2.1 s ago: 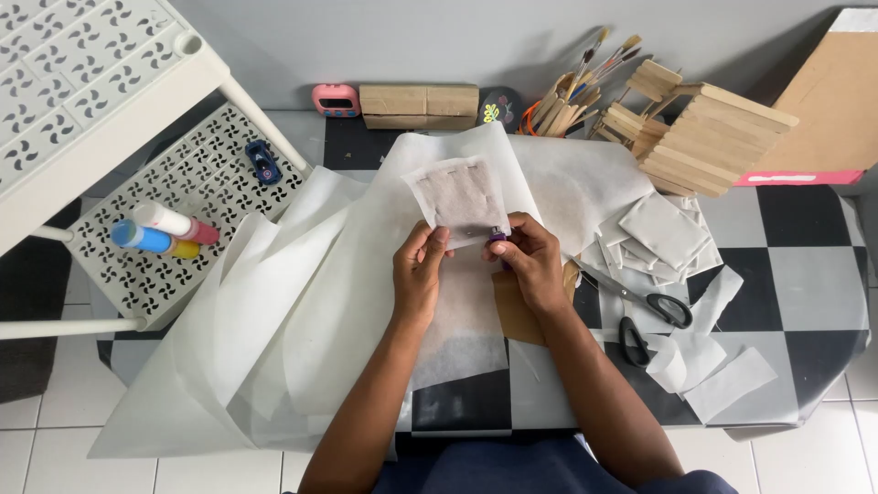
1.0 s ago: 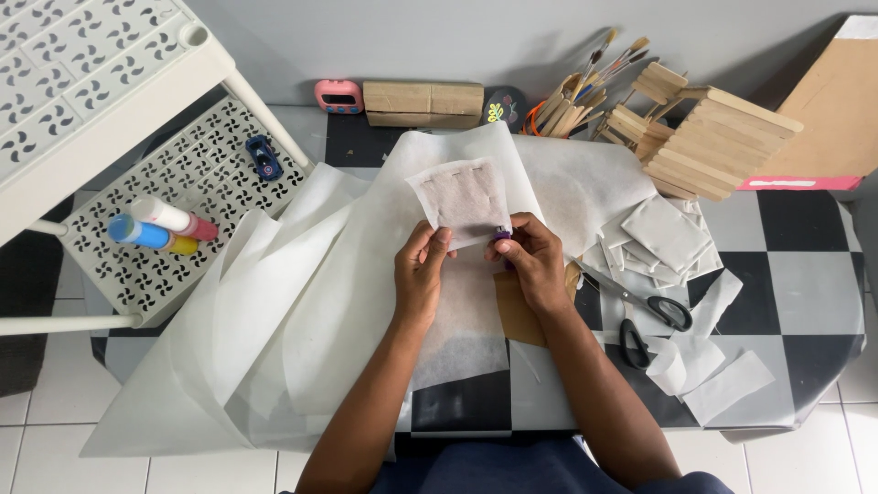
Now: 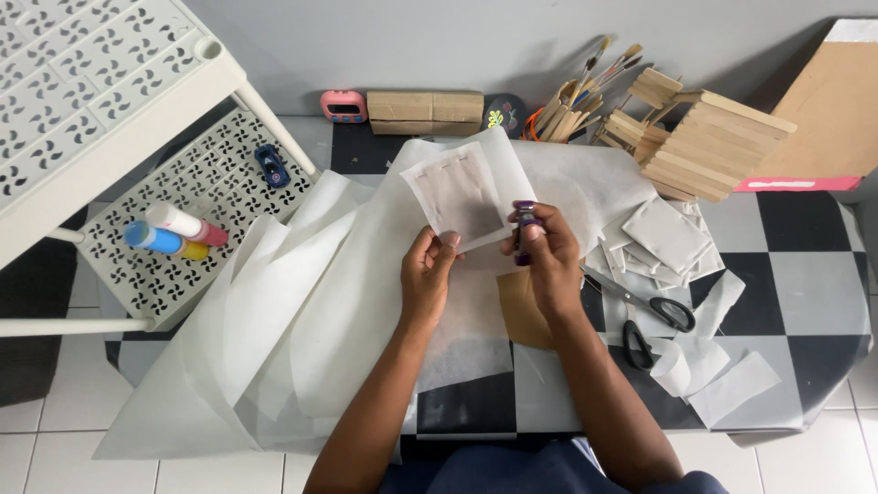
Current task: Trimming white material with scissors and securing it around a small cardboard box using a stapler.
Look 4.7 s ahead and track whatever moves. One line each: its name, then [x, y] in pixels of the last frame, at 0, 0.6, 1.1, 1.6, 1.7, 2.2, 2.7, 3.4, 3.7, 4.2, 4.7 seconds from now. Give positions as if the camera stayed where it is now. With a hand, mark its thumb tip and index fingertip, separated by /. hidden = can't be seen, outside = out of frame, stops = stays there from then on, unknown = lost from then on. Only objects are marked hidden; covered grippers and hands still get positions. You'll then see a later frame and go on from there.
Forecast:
small cardboard piece wrapped in white material: [457, 196] [471, 197] [557, 258] [516, 286] [506, 282] [447, 255] [439, 254] [435, 215] [436, 199] [444, 205] [446, 206]
small purple stapler: [524, 231] [523, 314] [528, 322] [528, 322] [528, 322] [528, 322] [528, 322] [528, 322] [528, 322] hidden hidden
black-handled scissors: [637, 312] [637, 312] [637, 312] [637, 312] [637, 312] [630, 311] [632, 316] [576, 328] [518, 301] [515, 302] [514, 295]
left hand: [453, 237]/[455, 240] [456, 242]/[460, 230] [515, 286]/[521, 272] [521, 327]/[508, 316] [512, 318]/[503, 314] [467, 295]/[446, 258] [458, 292]/[448, 270] [468, 257]/[441, 226] [476, 246]/[447, 217] [482, 252]/[457, 227] [483, 255]/[460, 228]
right hand: [532, 225]/[522, 207] [509, 326]/[523, 296] [558, 290]/[583, 255] [533, 328]/[535, 326] [523, 328]/[523, 326] [634, 359]/[651, 320] [653, 365]/[643, 320] [561, 368]/[554, 302] [508, 351]/[503, 293] stops

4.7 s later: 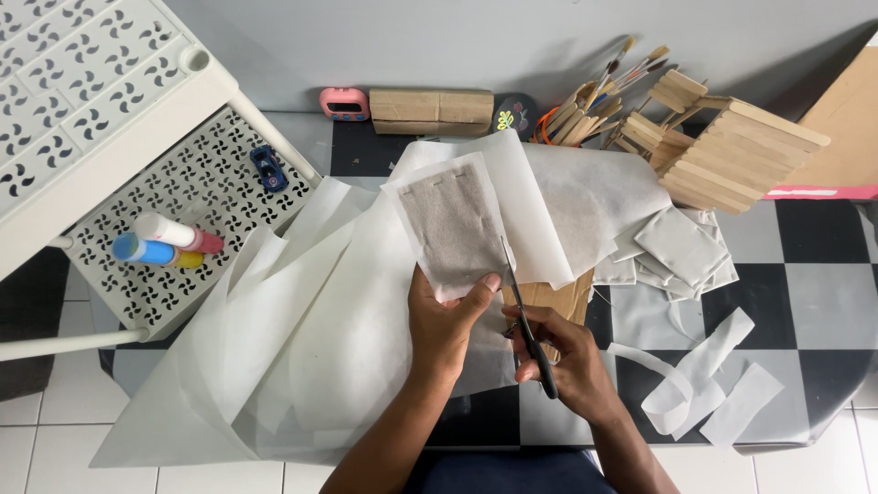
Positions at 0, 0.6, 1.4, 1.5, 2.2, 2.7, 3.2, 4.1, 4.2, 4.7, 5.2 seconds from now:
small cardboard piece wrapped in white material: [453, 225] [463, 232] [464, 245] [473, 250] [490, 264] [504, 280] [508, 291] [518, 303] [515, 292] [482, 293] [427, 263]
black-handled scissors: [524, 318] [531, 327] [529, 329] [531, 330] [535, 323] [551, 318] [554, 312] [635, 287] [621, 288] [589, 302] [518, 355]
left hand: [493, 279]/[467, 246] [499, 284]/[475, 252] [501, 294]/[476, 261] [509, 301]/[482, 262] [519, 313]/[497, 274] [531, 330]/[516, 296] [534, 336]/[521, 302] [483, 350]/[475, 287] [472, 319]/[465, 279] [524, 321]/[519, 307] [488, 290]/[482, 284]
right hand: [519, 375]/[507, 312] [522, 386]/[507, 317] [510, 381]/[510, 317] [510, 382]/[511, 316] [514, 373]/[521, 322] [522, 368]/[532, 317] [524, 359]/[537, 322] [568, 319]/[583, 283] [558, 327]/[573, 290] [533, 333]/[549, 297] [497, 403]/[492, 332]

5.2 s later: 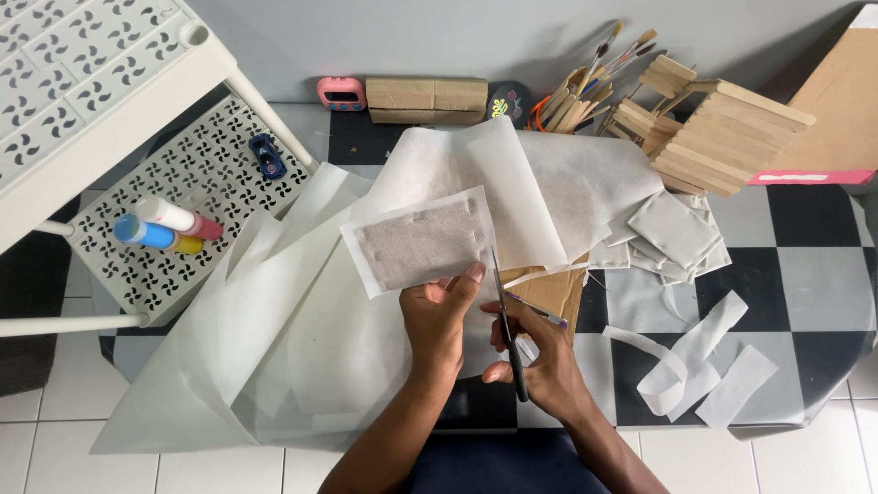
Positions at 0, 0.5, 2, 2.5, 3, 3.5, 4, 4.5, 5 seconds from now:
small cardboard piece wrapped in white material: [420, 242] [428, 255] [435, 264] [447, 273] [461, 278] [474, 282] [506, 261] [453, 219] [460, 225]
black-handled scissors: [506, 322] [506, 318] [513, 320] [518, 314] [528, 304] [577, 282] [589, 277] [524, 307] [514, 316]
left hand: [479, 267]/[474, 262] [488, 279]/[486, 272] [493, 290]/[489, 283] [506, 299]/[497, 295] [521, 306]/[510, 303] [520, 332]/[504, 312] [521, 318]/[511, 302] [488, 273]/[485, 283] [499, 280]/[496, 279]
right hand: [489, 378]/[485, 313] [489, 378]/[484, 309] [493, 378]/[491, 322] [499, 372]/[499, 314] [498, 359]/[510, 320] [532, 337]/[547, 280] [537, 308]/[550, 278] [508, 372]/[499, 308] [499, 375]/[488, 307]

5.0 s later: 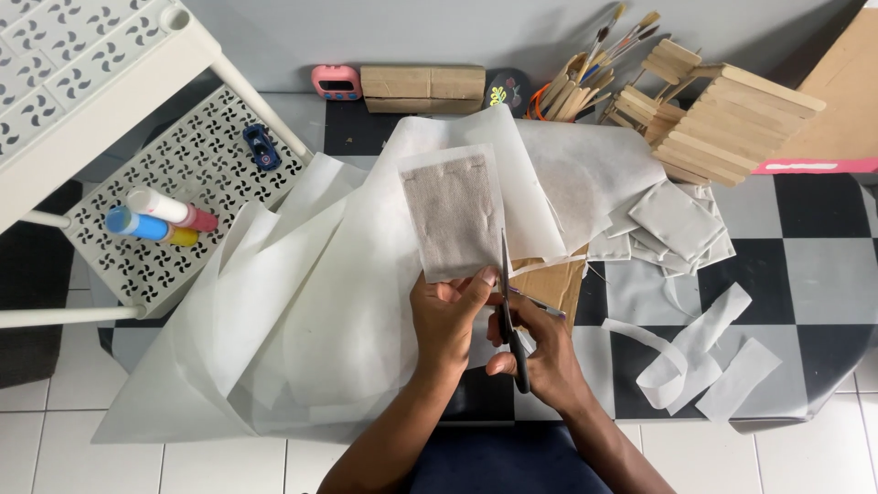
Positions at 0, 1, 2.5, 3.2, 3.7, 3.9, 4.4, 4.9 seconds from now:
small cardboard piece wrapped in white material: [454, 215] [468, 229] [496, 264] [495, 296] [479, 251] [484, 257] [482, 263] [479, 263]
black-handled scissors: [509, 307] [517, 299] [535, 287] [609, 256] [515, 317] [518, 313] stops
left hand: [493, 271]/[491, 270] [508, 290]/[491, 268] [518, 315]/[505, 299] [475, 357]/[467, 348] [497, 311]/[483, 302] [500, 314]/[484, 324] [501, 316]/[484, 326] [501, 317]/[490, 307]
right hand: [493, 367]/[483, 299] [485, 360]/[493, 312] [509, 347]/[520, 308] [553, 293]/[566, 257] [498, 378]/[496, 337] [496, 373]/[492, 325] [493, 369]/[497, 325] [492, 369]/[499, 330]

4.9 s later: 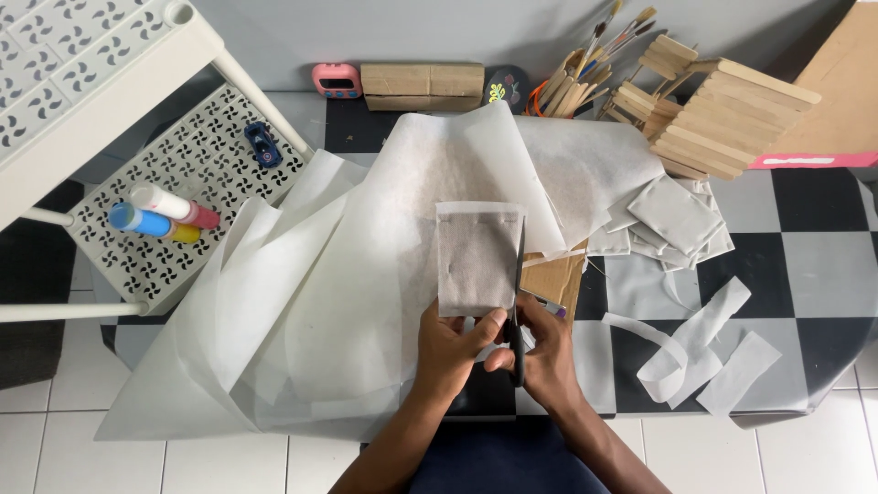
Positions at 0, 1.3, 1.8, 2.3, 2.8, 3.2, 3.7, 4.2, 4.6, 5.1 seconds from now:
small cardboard piece wrapped in white material: [479, 259] [469, 259] [473, 260] [476, 263] [472, 266] [477, 270] [477, 271] [481, 275] stops
black-handled scissors: [517, 302] [508, 305] [509, 305] [513, 302] [511, 303] [515, 299] [516, 293] [520, 292] [524, 291] [536, 279]
left hand: [500, 312]/[490, 303] [496, 311]/[491, 304] [496, 313]/[488, 310] [497, 315]/[492, 306] [494, 319]/[488, 307] [498, 324]/[495, 312] [496, 327]/[494, 318] [501, 331]/[501, 316] [503, 335]/[502, 314] [503, 337]/[497, 325]
right hand: [492, 363]/[499, 326] [483, 368]/[497, 314] [487, 365]/[496, 319] [489, 360]/[493, 317] [477, 366]/[494, 316] [490, 368]/[502, 317] [487, 356]/[502, 309] [496, 360]/[504, 311] [501, 357]/[507, 313] [509, 334]/[520, 300]

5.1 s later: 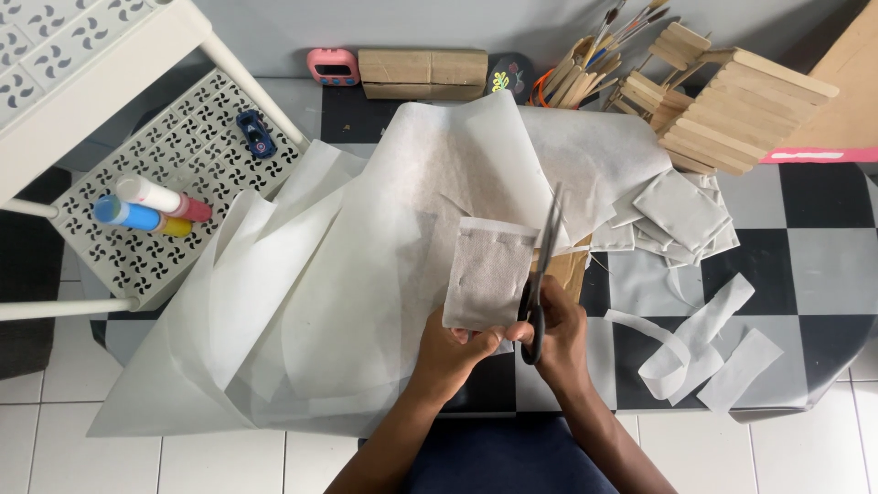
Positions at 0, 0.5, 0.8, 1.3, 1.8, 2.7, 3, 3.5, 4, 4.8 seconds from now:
small cardboard piece wrapped in white material: [490, 274] [494, 281] [476, 271] [430, 232] [430, 239] [432, 244] [432, 246] [428, 247] [436, 255] [456, 277]
black-handled scissors: [539, 276] [604, 251] [585, 260] [518, 291] [510, 308] [505, 311] [504, 308] [500, 305] [504, 299] [518, 286]
left hand: [506, 335]/[499, 323] [457, 325]/[450, 319] [511, 310]/[501, 296] [472, 269]/[474, 280] [487, 266]/[478, 254] [491, 272]/[482, 260] [493, 278]/[482, 262] [487, 274]/[475, 259] [491, 281]/[482, 281] [506, 303]/[494, 304]
right hand: [512, 332]/[522, 297] [551, 292]/[560, 259] [527, 296]/[544, 266] [493, 365]/[492, 293] [489, 378]/[483, 297] [486, 385]/[479, 306] [481, 377]/[481, 308] [475, 371]/[482, 307] [476, 362]/[484, 308] [491, 343]/[502, 306]

